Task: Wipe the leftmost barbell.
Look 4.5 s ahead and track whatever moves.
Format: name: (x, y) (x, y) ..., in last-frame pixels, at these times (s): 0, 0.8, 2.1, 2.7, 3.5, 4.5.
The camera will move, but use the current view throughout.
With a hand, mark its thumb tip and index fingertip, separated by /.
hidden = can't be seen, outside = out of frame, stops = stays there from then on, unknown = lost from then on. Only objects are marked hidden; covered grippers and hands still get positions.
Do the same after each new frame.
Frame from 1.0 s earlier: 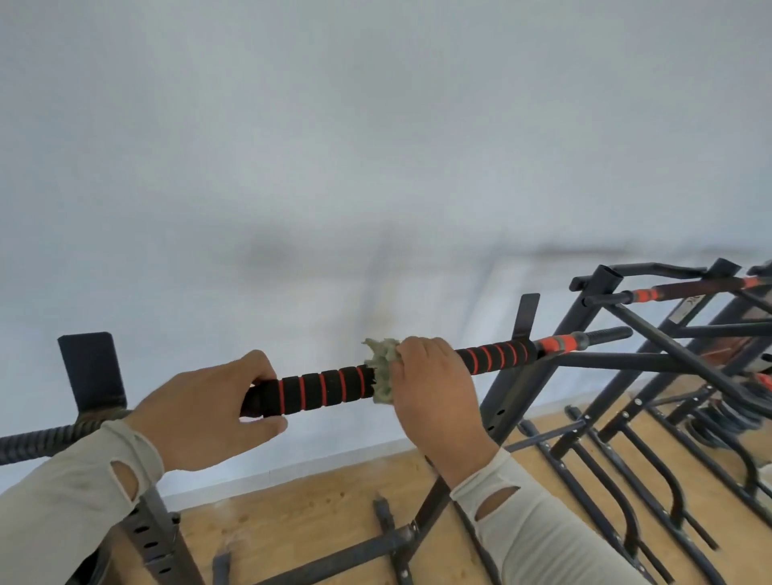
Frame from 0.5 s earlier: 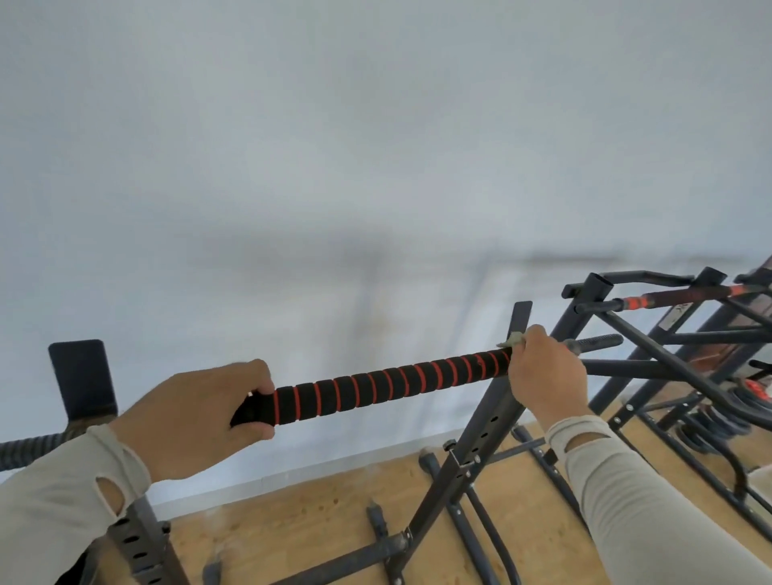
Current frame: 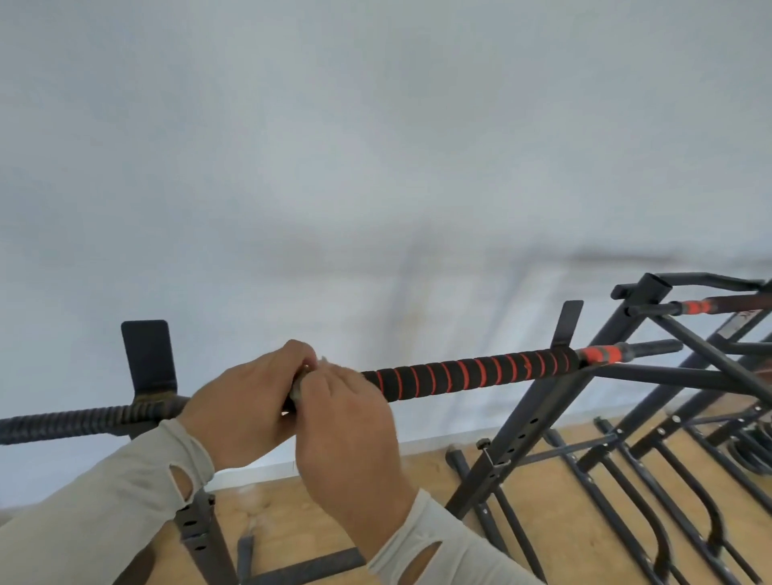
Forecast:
green cleaning cloth: (302, 386) (562, 341) (562, 344) (381, 361) (555, 351) (305, 366)
left hand: (316, 405)/(316, 370) (326, 390)/(332, 367) (316, 397)/(314, 383) (323, 405)/(318, 399) (322, 404)/(322, 379) (61, 480)/(72, 455)
right hand: (318, 403)/(307, 404) (573, 344)/(576, 349) (576, 346)/(581, 348) (388, 369)/(382, 373) (570, 346)/(576, 356) (308, 351)/(317, 369)

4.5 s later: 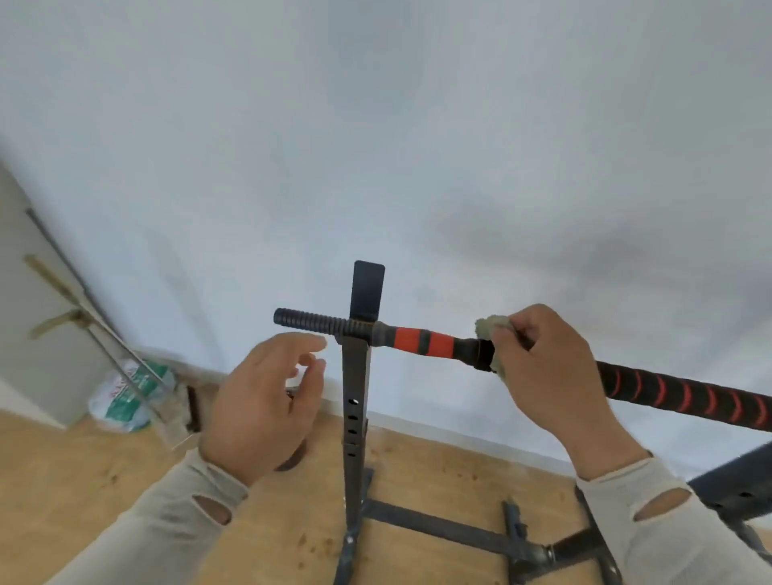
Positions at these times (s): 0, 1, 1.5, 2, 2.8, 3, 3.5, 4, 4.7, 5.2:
green cleaning cloth: (492, 334) (300, 287) (282, 302) (313, 308) (256, 304) (252, 304) (238, 303) (239, 315) (238, 308) (263, 272)
left hand: (319, 358)/(324, 345) (288, 307)/(292, 301) (280, 309)/(296, 302) (278, 306)/(290, 297) (234, 267)/(265, 279) (222, 260)/(229, 269) (211, 244)/(216, 268) (229, 252)/(234, 271) (204, 237)/(208, 232) (226, 250)/(229, 243)
right hand: (499, 321)/(503, 340) (308, 298)/(311, 301) (297, 301)/(288, 295) (327, 302)/(318, 299) (280, 281)/(263, 287) (291, 287)/(268, 285) (272, 256)/(262, 287) (231, 282)/(253, 279) (268, 283)/(250, 296) (308, 234)/(314, 225)

